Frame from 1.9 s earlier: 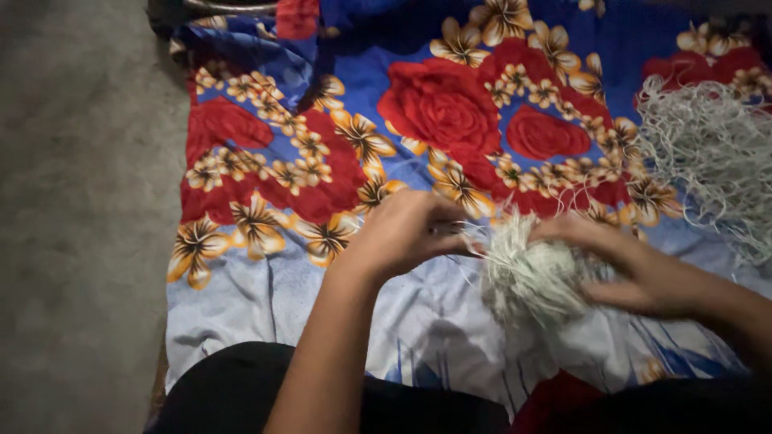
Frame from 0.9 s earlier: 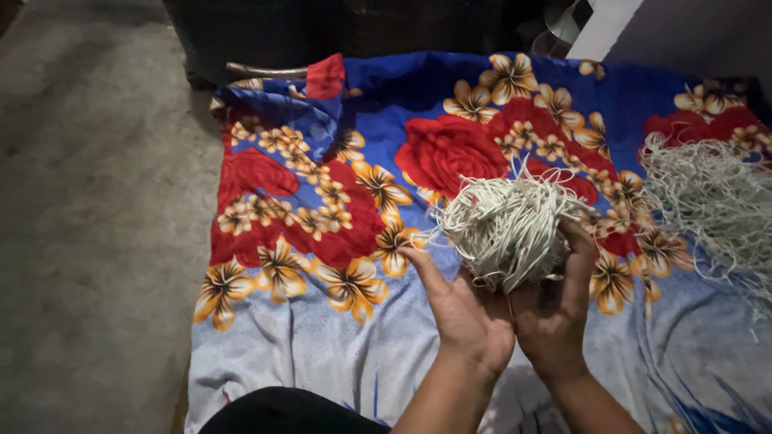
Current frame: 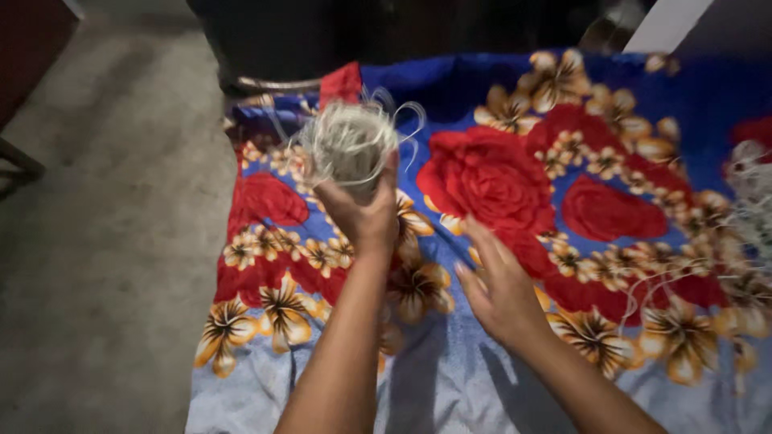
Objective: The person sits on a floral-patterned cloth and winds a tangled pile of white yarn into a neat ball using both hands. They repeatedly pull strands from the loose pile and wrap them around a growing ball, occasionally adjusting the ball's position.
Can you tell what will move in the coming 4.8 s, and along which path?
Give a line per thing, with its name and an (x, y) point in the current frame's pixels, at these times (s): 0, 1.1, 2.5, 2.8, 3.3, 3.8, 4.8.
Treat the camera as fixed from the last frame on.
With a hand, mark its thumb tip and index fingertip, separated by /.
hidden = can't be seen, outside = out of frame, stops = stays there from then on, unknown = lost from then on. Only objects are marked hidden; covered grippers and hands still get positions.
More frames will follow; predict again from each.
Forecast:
large white yarn ball: (351, 145) (380, 177) stops
small tangled clump of white yarn: hidden hidden outside outside (654, 387) (407, 310) (435, 347)
left hand: (391, 158)/(328, 148) (434, 258)/(382, 229) outside outside (600, 367)/(602, 353) (367, 283)/(394, 277) (579, 402)/(554, 369)
right hand: (461, 268)/(467, 224) (401, 247)/(421, 190) outside outside (710, 401)/(687, 352) (647, 392)/(651, 366) (601, 388)/(571, 363)

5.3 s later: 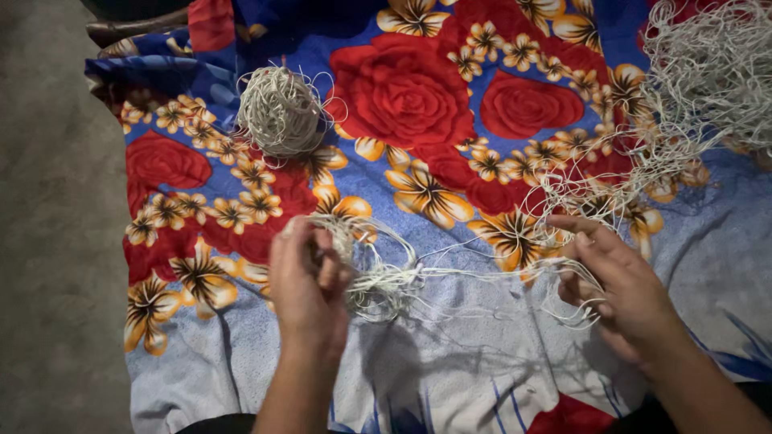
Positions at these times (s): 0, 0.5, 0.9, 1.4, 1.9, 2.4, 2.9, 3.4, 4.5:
small tangled clump of white yarn: (372, 280) (344, 286) (342, 298) (360, 306) (360, 306) (358, 287) (355, 300) (362, 305) outside
left hand: (297, 225)/(305, 234) (241, 222)/(183, 215) (264, 215)/(181, 205) (170, 223)/(127, 211) (70, 255)/(129, 236) (149, 243)/(164, 217) (273, 289)/(361, 238) (265, 224)/(349, 241) (558, 391)/(493, 265)
right hand: (584, 241)/(557, 229) (566, 298)/(556, 296) (704, 208)/(667, 215) (758, 202)/(747, 203) outside (719, 258)/(711, 218) (421, 404)/(451, 303) (496, 291)/(480, 286) (652, 310)/(647, 360)

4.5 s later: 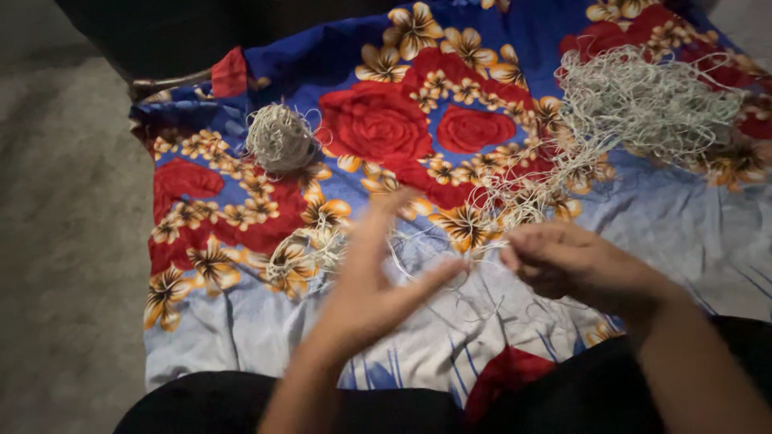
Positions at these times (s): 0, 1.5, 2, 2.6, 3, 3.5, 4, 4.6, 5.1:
left hand: (451, 273)/(411, 203) (232, 225)/(241, 239) (492, 257)/(487, 227) (409, 213)/(412, 234) (458, 255)/(461, 274) (434, 240)/(424, 260) (460, 249)/(449, 268) (459, 256)/(463, 271) (439, 243)/(439, 257)
right hand: (519, 236)/(523, 273) (572, 211)/(585, 245) (507, 238)/(498, 264) (503, 242)/(504, 266) (502, 218)/(493, 207) (464, 265)/(463, 269) (466, 242)/(449, 229) (468, 241)/(450, 228) (476, 246)/(454, 257)

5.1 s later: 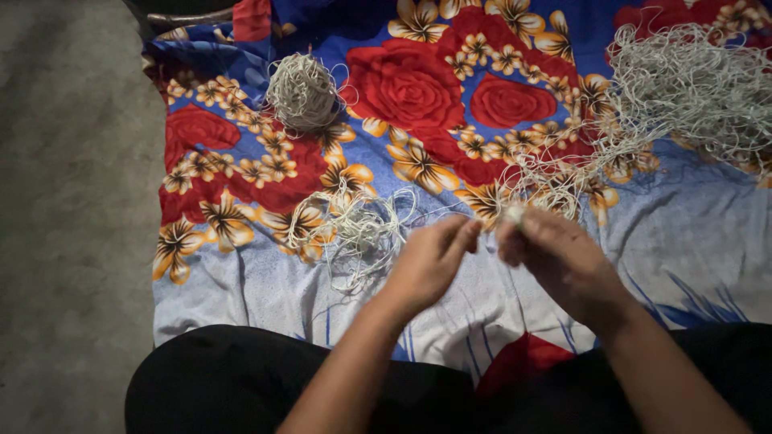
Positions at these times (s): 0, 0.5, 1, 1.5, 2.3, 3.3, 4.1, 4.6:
small wound white yarn ball: (514, 217) (510, 248) (492, 263) (491, 227) (489, 285) (498, 271) (499, 221) (573, 176)
left hand: (480, 223)/(475, 238) (466, 223)/(457, 239) (466, 219)/(453, 225) (491, 254)/(460, 270) (448, 221)/(429, 231) (457, 219)/(441, 235) (487, 293)/(465, 264) (481, 260)/(465, 284)
right hand: (521, 231)/(495, 240) (527, 262)/(518, 281) (509, 279)/(501, 288) (518, 255)/(495, 231) (501, 283)/(482, 285) (512, 276)/(486, 269) (529, 258)/(502, 241) (562, 233)/(555, 193)

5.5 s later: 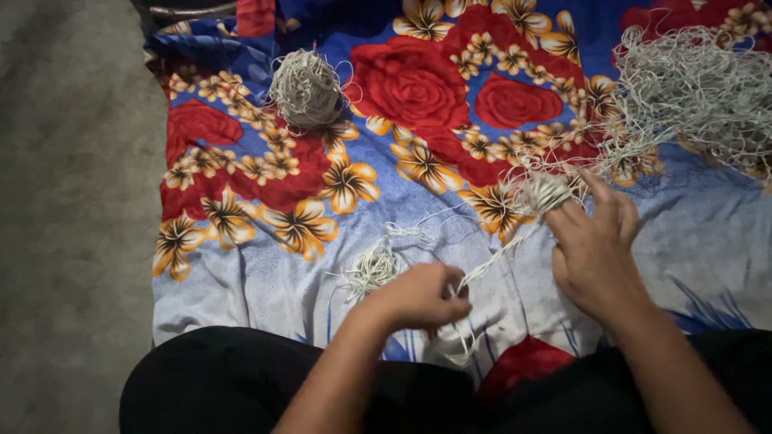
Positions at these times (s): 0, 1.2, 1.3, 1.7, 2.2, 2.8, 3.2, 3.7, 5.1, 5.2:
small wound white yarn ball: (549, 194) (614, 230) (610, 212) (592, 181) (565, 196) (591, 215) (552, 224) (530, 210) (585, 186) (560, 210)
left hand: (463, 309)/(456, 306) (441, 226)/(415, 265) (448, 233)/(424, 266) (475, 298)/(451, 310) (466, 272)/(445, 283) (472, 272)/(460, 265) (470, 259)/(448, 277) (488, 290)/(469, 284) (484, 312)/(466, 299) (477, 281)/(463, 269)
right hand: (560, 247)/(538, 203) (667, 237)/(630, 239) (684, 210)/(660, 225) (570, 215)/(563, 211) (610, 206)/(575, 202) (641, 200)/(587, 199) (560, 236)/(552, 235) (559, 226)/(526, 219) (586, 204)/(557, 211) (558, 228)/(554, 234)

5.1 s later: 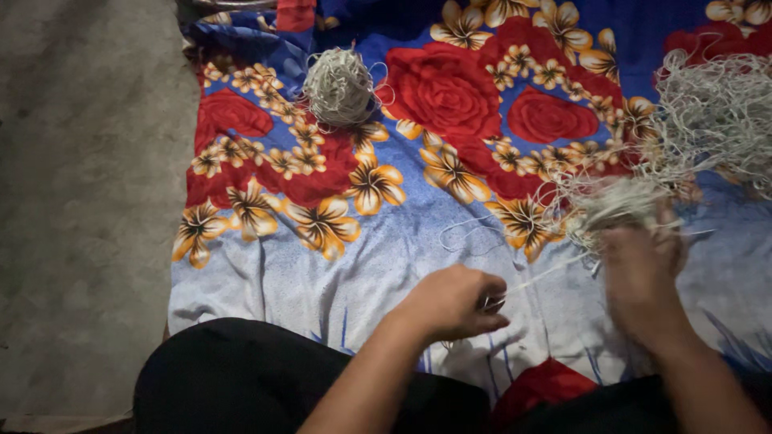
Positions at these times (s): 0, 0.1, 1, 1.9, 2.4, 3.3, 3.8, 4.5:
small wound white yarn ball: (619, 206) (588, 229) (573, 286) (555, 224) (603, 217) (541, 286) (584, 222) (657, 238)
left hand: (503, 326)/(485, 311) (500, 294)/(485, 281) (482, 264)/(458, 269) (517, 299)/(497, 308) (453, 261)/(434, 267) (458, 218)/(431, 228) (550, 321)/(531, 337) (480, 256)/(475, 267)
right hand: (620, 225)/(585, 230) (585, 247)/(578, 253) (619, 237)/(548, 256) (605, 233)/(547, 227) (663, 220)/(598, 211) (601, 232)/(516, 286) (658, 222)/(582, 217) (701, 211)/(611, 216)

